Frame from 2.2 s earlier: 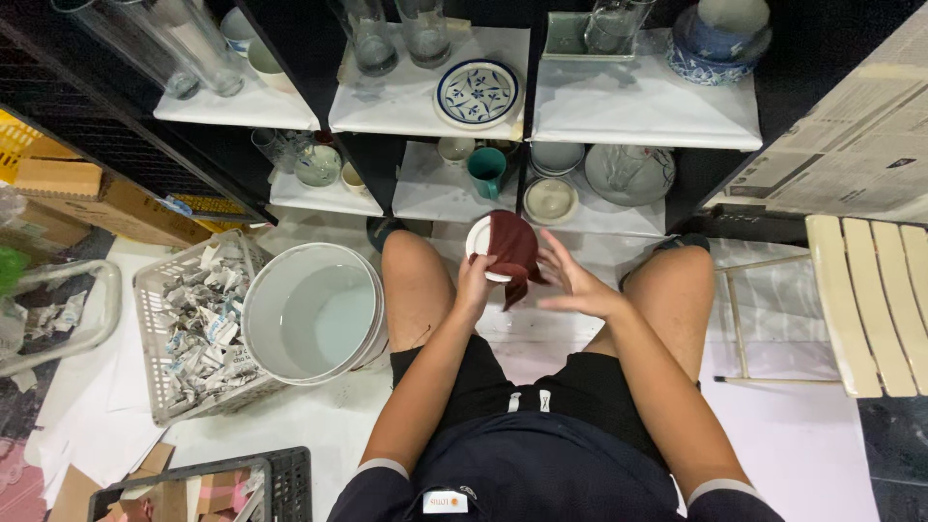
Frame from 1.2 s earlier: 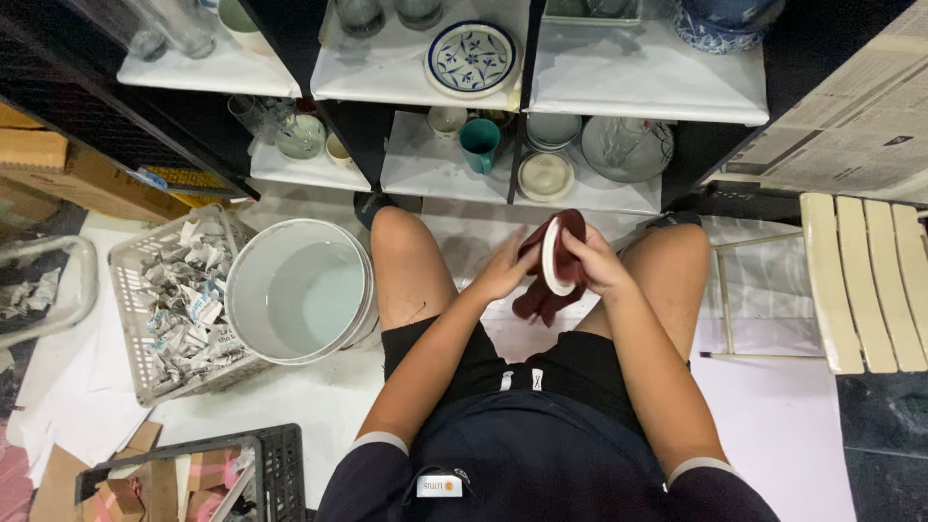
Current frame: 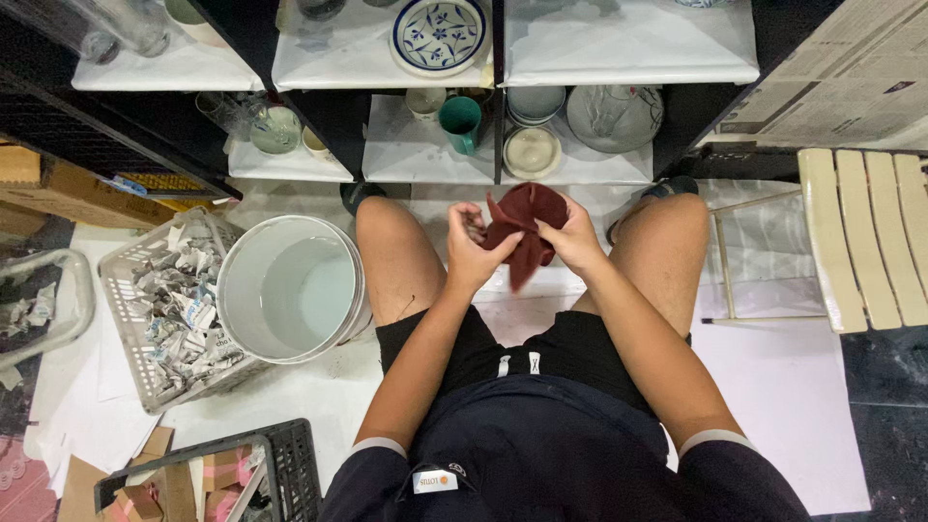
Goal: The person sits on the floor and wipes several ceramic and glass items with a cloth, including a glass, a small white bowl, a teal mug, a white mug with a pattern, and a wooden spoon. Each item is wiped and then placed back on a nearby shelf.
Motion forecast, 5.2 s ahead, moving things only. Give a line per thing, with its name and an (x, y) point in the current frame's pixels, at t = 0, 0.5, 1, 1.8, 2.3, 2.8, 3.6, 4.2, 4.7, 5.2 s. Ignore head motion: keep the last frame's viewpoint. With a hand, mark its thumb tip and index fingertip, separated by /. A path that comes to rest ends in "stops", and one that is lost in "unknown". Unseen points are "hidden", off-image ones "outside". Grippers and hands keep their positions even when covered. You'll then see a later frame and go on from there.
small white plate: hidden hidden hidden (508, 205) (515, 221) (527, 247) (505, 201) (526, 206) (525, 230) (520, 234)
maroon cloth: (525, 226) (518, 223) (502, 217) (507, 204) (516, 232) (523, 239) (503, 214) (529, 224) (523, 224) (522, 229)
left hand: (514, 234)/(477, 208) (507, 225)/(504, 213) (501, 227)/(498, 216) (497, 222)/(492, 200) (512, 234)/(505, 217) (515, 241)/(522, 230) (478, 208)/(471, 187) (533, 252)/(524, 218) (519, 237)/(509, 226) (507, 226)/(502, 227)
right hand: (533, 219)/(533, 199) (537, 215)/(534, 202) (524, 225)/(523, 212) (530, 229)/(528, 190) (535, 215)/(540, 227) (547, 206)/(533, 208) (517, 237)/(511, 224) (546, 199)/(545, 194) (537, 211)/(531, 204) (546, 205)/(526, 199)

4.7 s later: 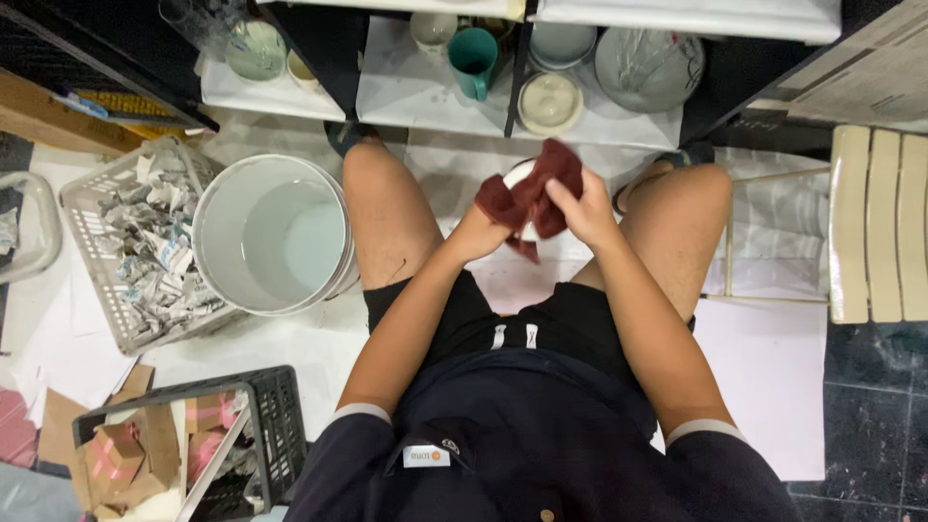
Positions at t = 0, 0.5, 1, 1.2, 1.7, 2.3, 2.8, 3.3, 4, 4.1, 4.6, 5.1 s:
small white plate: (535, 199) (529, 203) (545, 182) (548, 187) (541, 165) (536, 200) (551, 190) (533, 190) (561, 177) (562, 179) (532, 171) (537, 180)
maroon cloth: (534, 193) (532, 198) (547, 191) (553, 197) (556, 178) (533, 193) (548, 195) (518, 180) (556, 177) (557, 177) (532, 181) (536, 184)
left hand: (528, 206)/(518, 193) (516, 193)/(510, 194) (541, 219)/(528, 183) (550, 221)/(546, 203) (498, 178)/(506, 171) (520, 194)/(513, 204) (524, 194)/(526, 183) (462, 159)/(480, 187) (523, 206)/(527, 194) (527, 202)/(517, 185) (519, 192)/(519, 183) (519, 200)/(517, 184)
right hand: (550, 179)/(544, 170) (561, 173)/(539, 165) (558, 179)/(565, 164) (572, 171)/(570, 167) (572, 170)/(564, 156) (553, 179)/(552, 167) (560, 172)/(570, 160) (551, 179)/(550, 163) (565, 169)/(572, 152) (566, 168)/(574, 149) (555, 177)/(555, 153) (556, 178)/(551, 171)

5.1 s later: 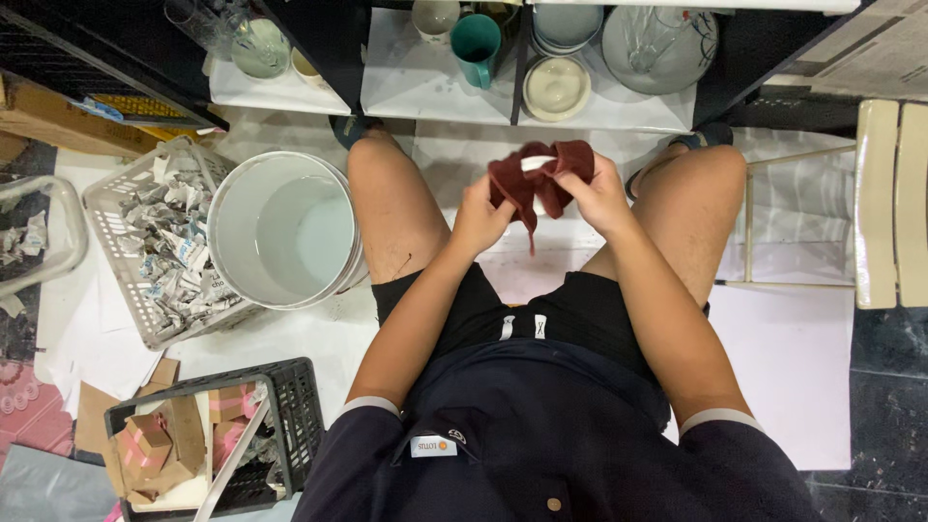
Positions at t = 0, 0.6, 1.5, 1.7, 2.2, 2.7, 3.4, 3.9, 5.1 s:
small white plate: (538, 174) (514, 162) (522, 168) (523, 174) (522, 187) (533, 160) (536, 158) (536, 176) (620, 143)
maroon cloth: (538, 178) (522, 179) (520, 194) (530, 202) (529, 207) (537, 182) (541, 186) (540, 194) (636, 197)
left hand: (520, 195)/(518, 179) (493, 173)/(495, 167) (498, 174)/(498, 160) (505, 187)/(508, 172) (511, 185)/(510, 170) (519, 187)/(513, 156) (525, 197)/(522, 176) (523, 195)/(524, 185) (585, 200)/(587, 199)
right hand: (557, 171)/(552, 164) (548, 168)/(539, 161) (543, 165)/(540, 161) (541, 174)/(541, 169) (538, 182)/(542, 168) (556, 174)/(557, 162) (575, 156)/(564, 161) (559, 160)/(548, 165) (665, 181)/(645, 176)

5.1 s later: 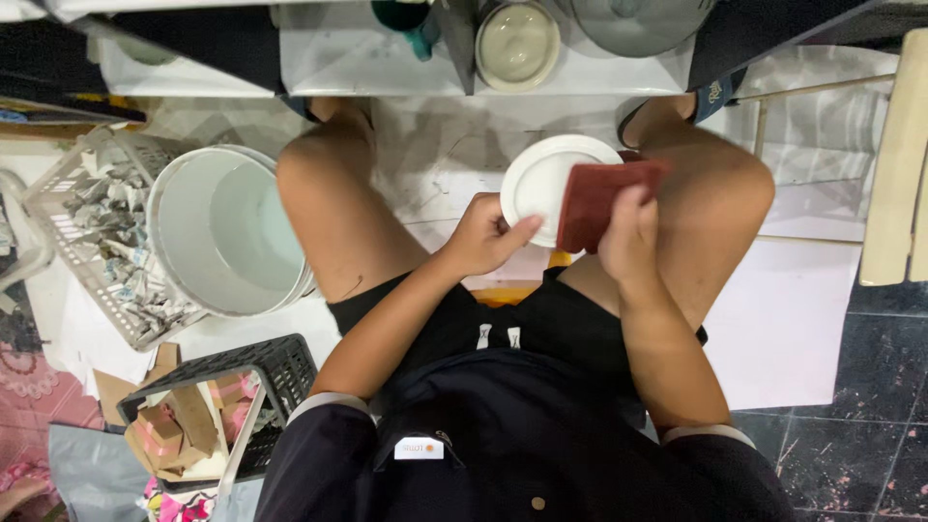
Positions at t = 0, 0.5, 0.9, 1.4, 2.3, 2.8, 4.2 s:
small white plate: (561, 190) (512, 86) (506, 59) (493, 63) stops
maroon cloth: (602, 202) (609, 187) (582, 188) (576, 171) (531, 174) (537, 173) (445, 205)
teal mug: (405, 19) (405, 19) (405, 19) (405, 19) (383, 37) (362, 93) (309, 218)
left hand: (537, 221)/(542, 215) (497, 112)/(503, 136) (498, 88)/(504, 119) (482, 114)/(475, 152) (404, 64)/(412, 63) (386, 123)/(411, 162) (281, 218)/(319, 226)
right hand: (633, 187)/(614, 173) (666, 178)/(621, 149) (644, 176)/(598, 152) (647, 168)/(596, 137) (541, 198)/(543, 151) (581, 151)/(549, 124) (490, 186)/(460, 159)

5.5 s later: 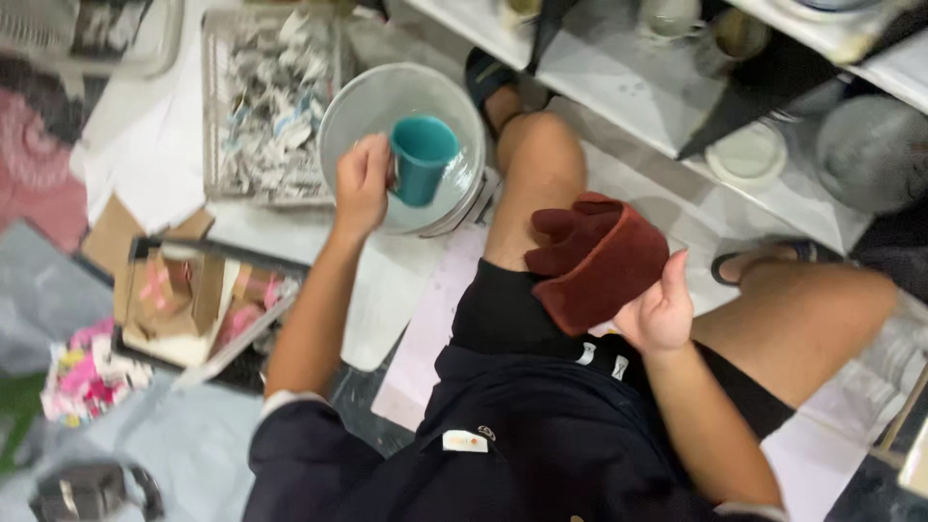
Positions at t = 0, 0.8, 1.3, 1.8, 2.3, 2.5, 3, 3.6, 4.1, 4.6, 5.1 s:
maroon cloth: (599, 262) (652, 293) (631, 348) (661, 274) (602, 301) (665, 282) (575, 258) (607, 244) (613, 253) (635, 255) (676, 276)
teal mug: (420, 160) (615, 284) (658, 286) (613, 247) (613, 234) (586, 220) (596, 249) (609, 286) (605, 252) (601, 218) (603, 237)
left hand: (381, 135)/(385, 166) (662, 323)/(646, 315) (660, 315)/(666, 308) (636, 234)/(621, 201) (614, 223)/(616, 186) (567, 179)/(594, 177) (602, 202)/(632, 217) (610, 207)/(627, 214) (634, 218)/(636, 223) (615, 206)/(608, 206) (582, 185)/(605, 199)
right hand: (697, 249)/(593, 204) (576, 341)/(580, 324) (637, 338)/(646, 284) (604, 300)/(602, 276) (647, 302)/(627, 251) (709, 285)/(695, 244) (609, 310)/(615, 303) (624, 276)/(636, 259) (638, 301)/(622, 286) (615, 281)/(611, 245) (732, 262)/(725, 255)

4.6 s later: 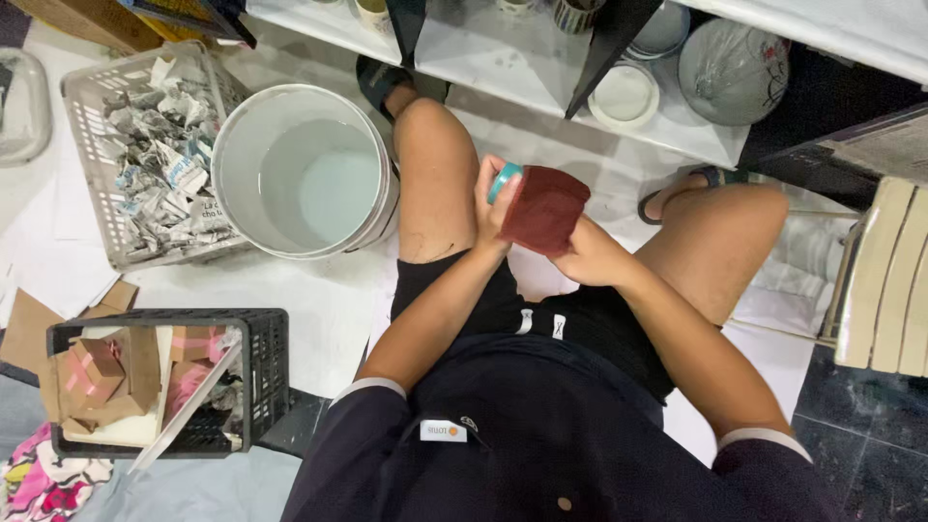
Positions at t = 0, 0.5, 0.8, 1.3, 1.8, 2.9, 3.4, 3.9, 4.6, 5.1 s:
maroon cloth: (545, 210) (591, 218) (694, 159) (531, 223) (556, 220) (630, 204) (575, 270) (605, 211) (606, 221) (619, 224)
teal mug: (506, 184) (518, 202) (554, 228) hidden hidden (578, 226) (582, 232) (560, 226) (574, 237) (575, 240)
left hand: (513, 169)/(510, 171) (481, 157)/(510, 164) (532, 180)/(550, 192) (558, 199)/(564, 204) (572, 199)/(561, 181) (553, 207)/(558, 197) (556, 246)/(571, 207) (552, 198)/(552, 193) (559, 233)/(559, 205) (555, 234)/(556, 209)
right hand: (536, 241)/(521, 208) (635, 189)/(628, 185) (714, 182)/(689, 126) (548, 247)/(571, 166) (578, 229)/(575, 195) (630, 195)/(616, 170) (582, 244)/(563, 217) (575, 235)/(592, 203) (582, 224)/(580, 208) (590, 219)/(583, 207)

